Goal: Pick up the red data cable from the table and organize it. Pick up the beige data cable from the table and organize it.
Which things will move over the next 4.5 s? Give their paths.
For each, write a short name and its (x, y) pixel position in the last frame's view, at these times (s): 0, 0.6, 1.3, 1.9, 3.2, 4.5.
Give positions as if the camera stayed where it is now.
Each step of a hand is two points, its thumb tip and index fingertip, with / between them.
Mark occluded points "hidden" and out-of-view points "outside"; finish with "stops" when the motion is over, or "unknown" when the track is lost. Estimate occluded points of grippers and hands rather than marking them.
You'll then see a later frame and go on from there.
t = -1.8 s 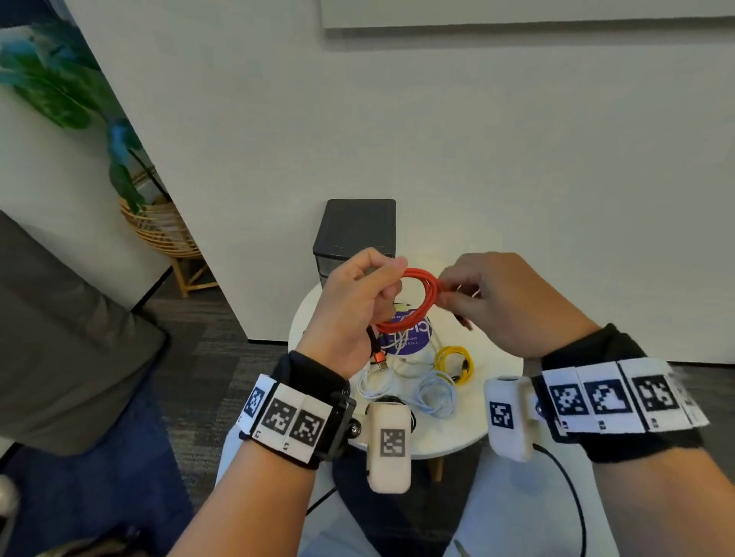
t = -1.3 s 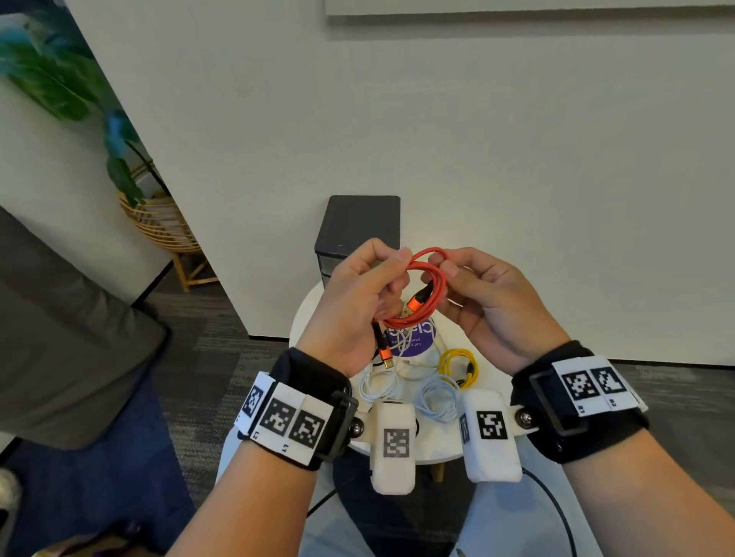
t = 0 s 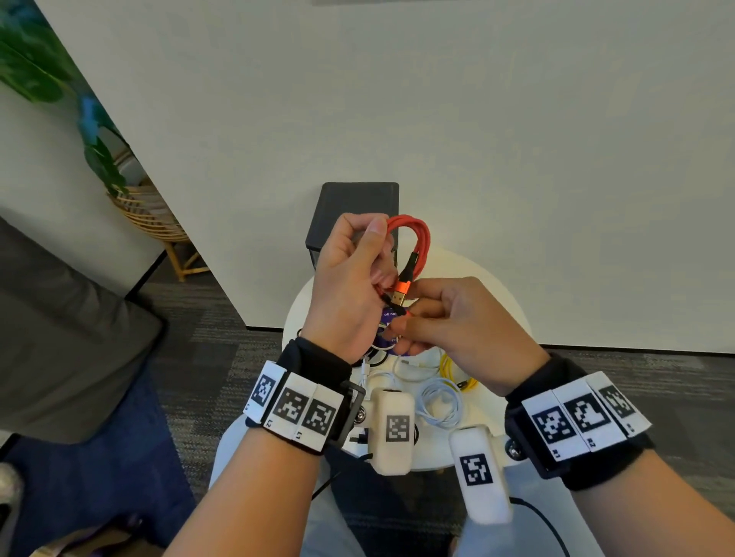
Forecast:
red data cable: (409, 250) (416, 262) (449, 229) (443, 249) (475, 318) (488, 335)
beige data cable: (400, 354) (400, 354) (400, 354) (400, 354) (417, 330) (440, 212)
left hand: (377, 225)/(386, 228) (387, 222)/(416, 217) (411, 187)/(448, 191) (406, 216)/(440, 214) (421, 307)/(420, 296) (428, 180)/(436, 202)
right hand: (394, 324)/(390, 311) (462, 303)/(438, 306) (429, 237)/(472, 244) (422, 246)/(416, 236) (487, 312)/(490, 316) (498, 134)/(488, 173)

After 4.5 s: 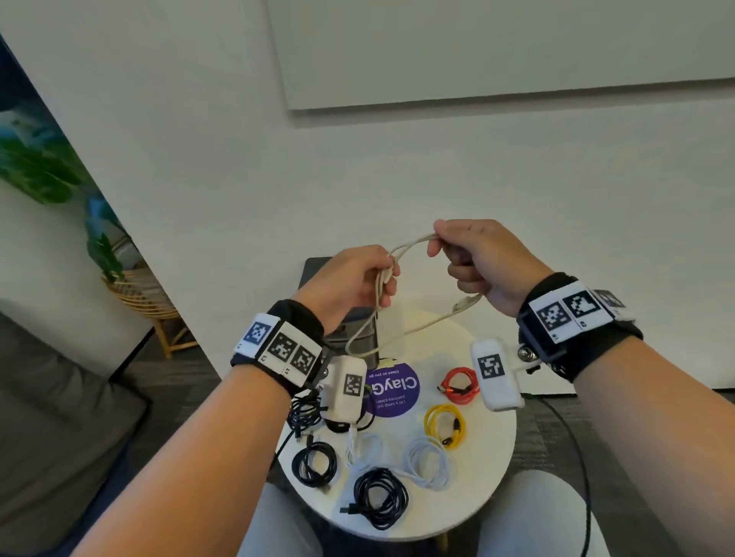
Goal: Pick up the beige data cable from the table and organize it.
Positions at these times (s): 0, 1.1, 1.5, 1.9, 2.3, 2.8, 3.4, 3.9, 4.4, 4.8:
beige data cable: (396, 287) (404, 283) (405, 286) (405, 287) (405, 294) (404, 304) (416, 321) (401, 260) (432, 244) (386, 279)
left hand: (389, 259)/(397, 276) (381, 215)/(364, 192) (389, 256)/(372, 230) (377, 238)/(394, 254) (376, 261)/(390, 259) (425, 290)/(401, 315) (415, 264)/(408, 309) (319, 209)/(345, 193) (372, 259)/(411, 260) (366, 237)/(406, 248)
right hand: (438, 222)/(434, 253) (440, 215)/(448, 246) (435, 220)/(444, 229) (437, 213)/(445, 236) (448, 217)/(440, 238) (420, 233)/(424, 258) (406, 275)/(412, 290) (421, 275)/(437, 300) (426, 214)/(449, 232) (411, 252)/(424, 273)

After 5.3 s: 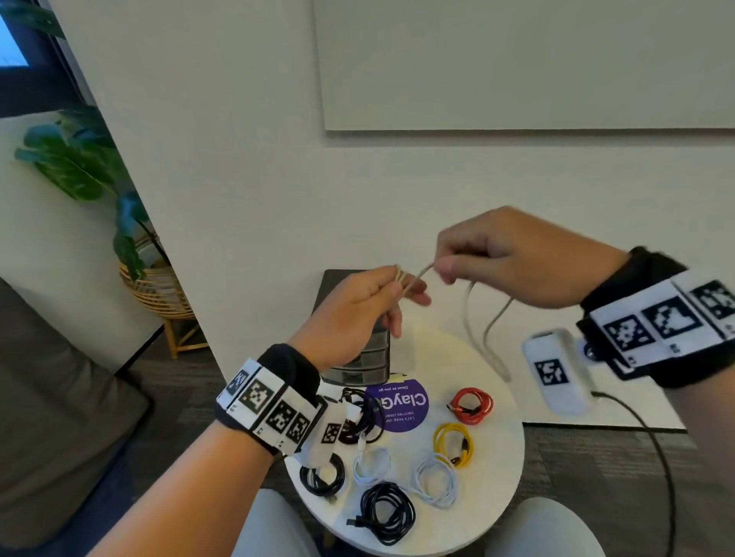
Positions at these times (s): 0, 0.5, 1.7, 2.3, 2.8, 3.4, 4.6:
beige data cable: (442, 281) (371, 261) (425, 283) (401, 279) (403, 289) (416, 296) (413, 291)
left hand: (392, 281)/(417, 291) (336, 202)/(356, 195) (418, 276)/(431, 298) (387, 263)/(417, 266) (415, 277)/(415, 296) (415, 281)/(418, 310) (406, 238)/(402, 257)
right hand: (433, 264)/(450, 285) (416, 329)/(412, 344) (442, 286)/(454, 306) (448, 280)/(446, 304) (409, 323)/(413, 335) (425, 322)/(433, 341) (414, 287)/(409, 272)

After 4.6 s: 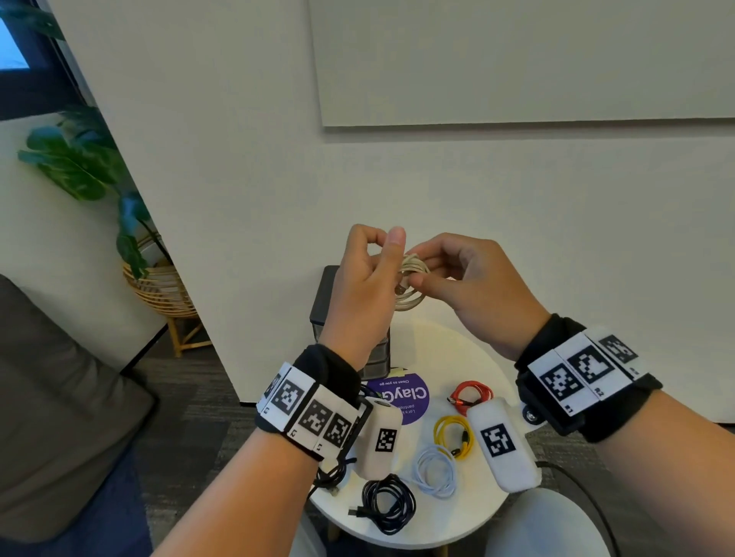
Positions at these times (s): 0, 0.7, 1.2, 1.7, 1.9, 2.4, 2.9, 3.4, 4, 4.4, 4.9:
beige data cable: (409, 283) (407, 295) (407, 347) (413, 389) (413, 399) (411, 385) (416, 398) (418, 405) (412, 404) stops
left hand: (401, 230)/(399, 250) (415, 272)/(411, 269) (415, 322)/(415, 323) (414, 368)/(414, 361) (415, 382)/(414, 375) (410, 360)/(418, 358) (418, 380)/(421, 376) (417, 383)/(423, 379) (413, 374)/(413, 369) (359, 338)/(369, 336) (345, 363)/(355, 333)
right hand: (411, 279)/(405, 264) (403, 294)/(402, 285) (415, 333)/(404, 329) (424, 381)/(418, 365) (422, 390)/(421, 386) (417, 389)/(413, 377) (427, 396)/(428, 394) (435, 389)/(435, 390) (435, 383)/(433, 381) (399, 321)/(383, 302) (391, 337)/(358, 308)

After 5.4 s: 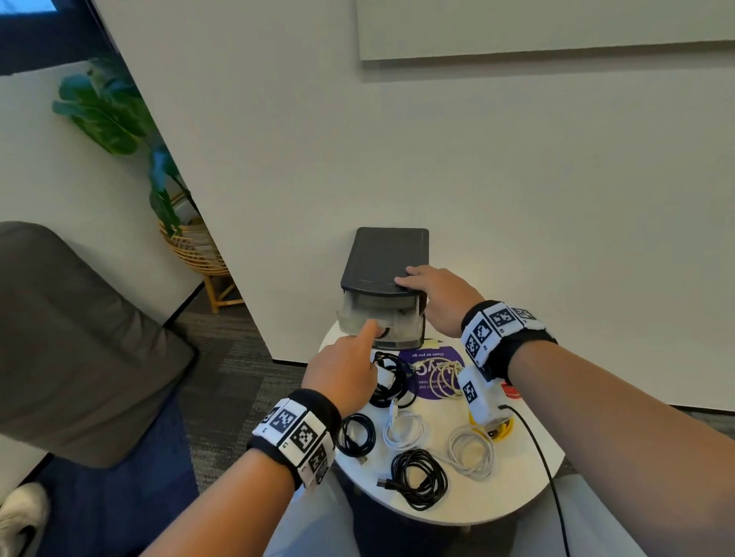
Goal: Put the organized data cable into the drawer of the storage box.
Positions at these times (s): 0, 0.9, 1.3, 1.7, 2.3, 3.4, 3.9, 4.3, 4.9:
red data cable: (511, 390) (511, 390) (511, 390) (511, 390) (511, 390) (511, 390) (511, 390) (511, 390) (490, 344)
beige data cable: (439, 377) (446, 379) (445, 377) (448, 295) (367, 302) (376, 305) (379, 307) (393, 305) (393, 305)
translucent storage box drawer: (380, 320) (382, 341) stops
left hand: (370, 356)/(381, 329) (352, 310)/(357, 284) (348, 338)/(355, 277) (402, 264)/(397, 230) (362, 286)/(369, 274) (343, 330)/(358, 275) (342, 330)/(358, 277) (341, 330)/(359, 278) (348, 321)/(357, 278)
right hand: (436, 300)/(397, 276) (462, 368)/(455, 357) (452, 365)/(459, 363) (457, 279)/(455, 283) (384, 328)/(367, 303) (404, 317)/(402, 321) (390, 311)/(397, 310) (519, 346)/(527, 341) (503, 339)/(507, 341)

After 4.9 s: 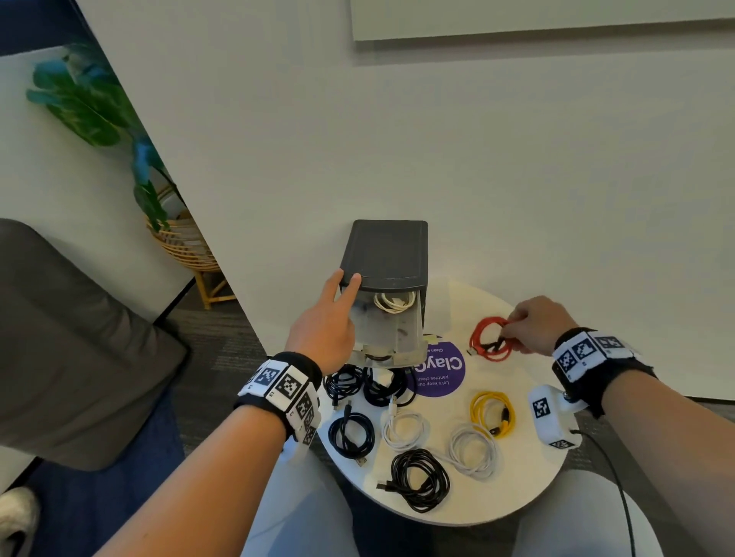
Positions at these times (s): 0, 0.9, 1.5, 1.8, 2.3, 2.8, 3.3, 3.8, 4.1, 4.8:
red data cable: (491, 339) (363, 315) (363, 315) (363, 315) (363, 315) (363, 315) hidden hidden hidden hidden
yellow coiled cable: (491, 413) (491, 413) (489, 405) (435, 305) (389, 325) (385, 312) (401, 294) stops
translucent storage box drawer: (385, 339) (385, 339) (385, 339) (385, 339) (385, 339) (377, 328) (378, 298) stops
black coiled cable with white tag: (388, 386) (388, 386) (388, 386) (388, 386) (388, 386) (388, 386) (388, 386) (388, 386) (388, 386) (430, 366)
small black cable bundle: (343, 381) (343, 381) (343, 381) (343, 381) (343, 381) (343, 381) (343, 381) (343, 381) (343, 381) (390, 365)
left hand: (345, 318)/(353, 273) (350, 314)/(353, 273) (347, 313)/(353, 272) (346, 312)/(354, 273) (346, 299)/(354, 275) (353, 299)/(354, 271) (362, 312)/(356, 276) (359, 296)/(356, 274) (339, 342)/(329, 325) (377, 353)/(374, 359)
right hand: (504, 333)/(508, 336) (421, 290)/(420, 301) (495, 393)/(500, 393) (441, 300)/(447, 296) (395, 314)/(395, 304) (396, 345)/(378, 312) (396, 299)/(401, 261) (401, 294)/(409, 259) (395, 340)/(405, 344) (441, 352)/(464, 360)

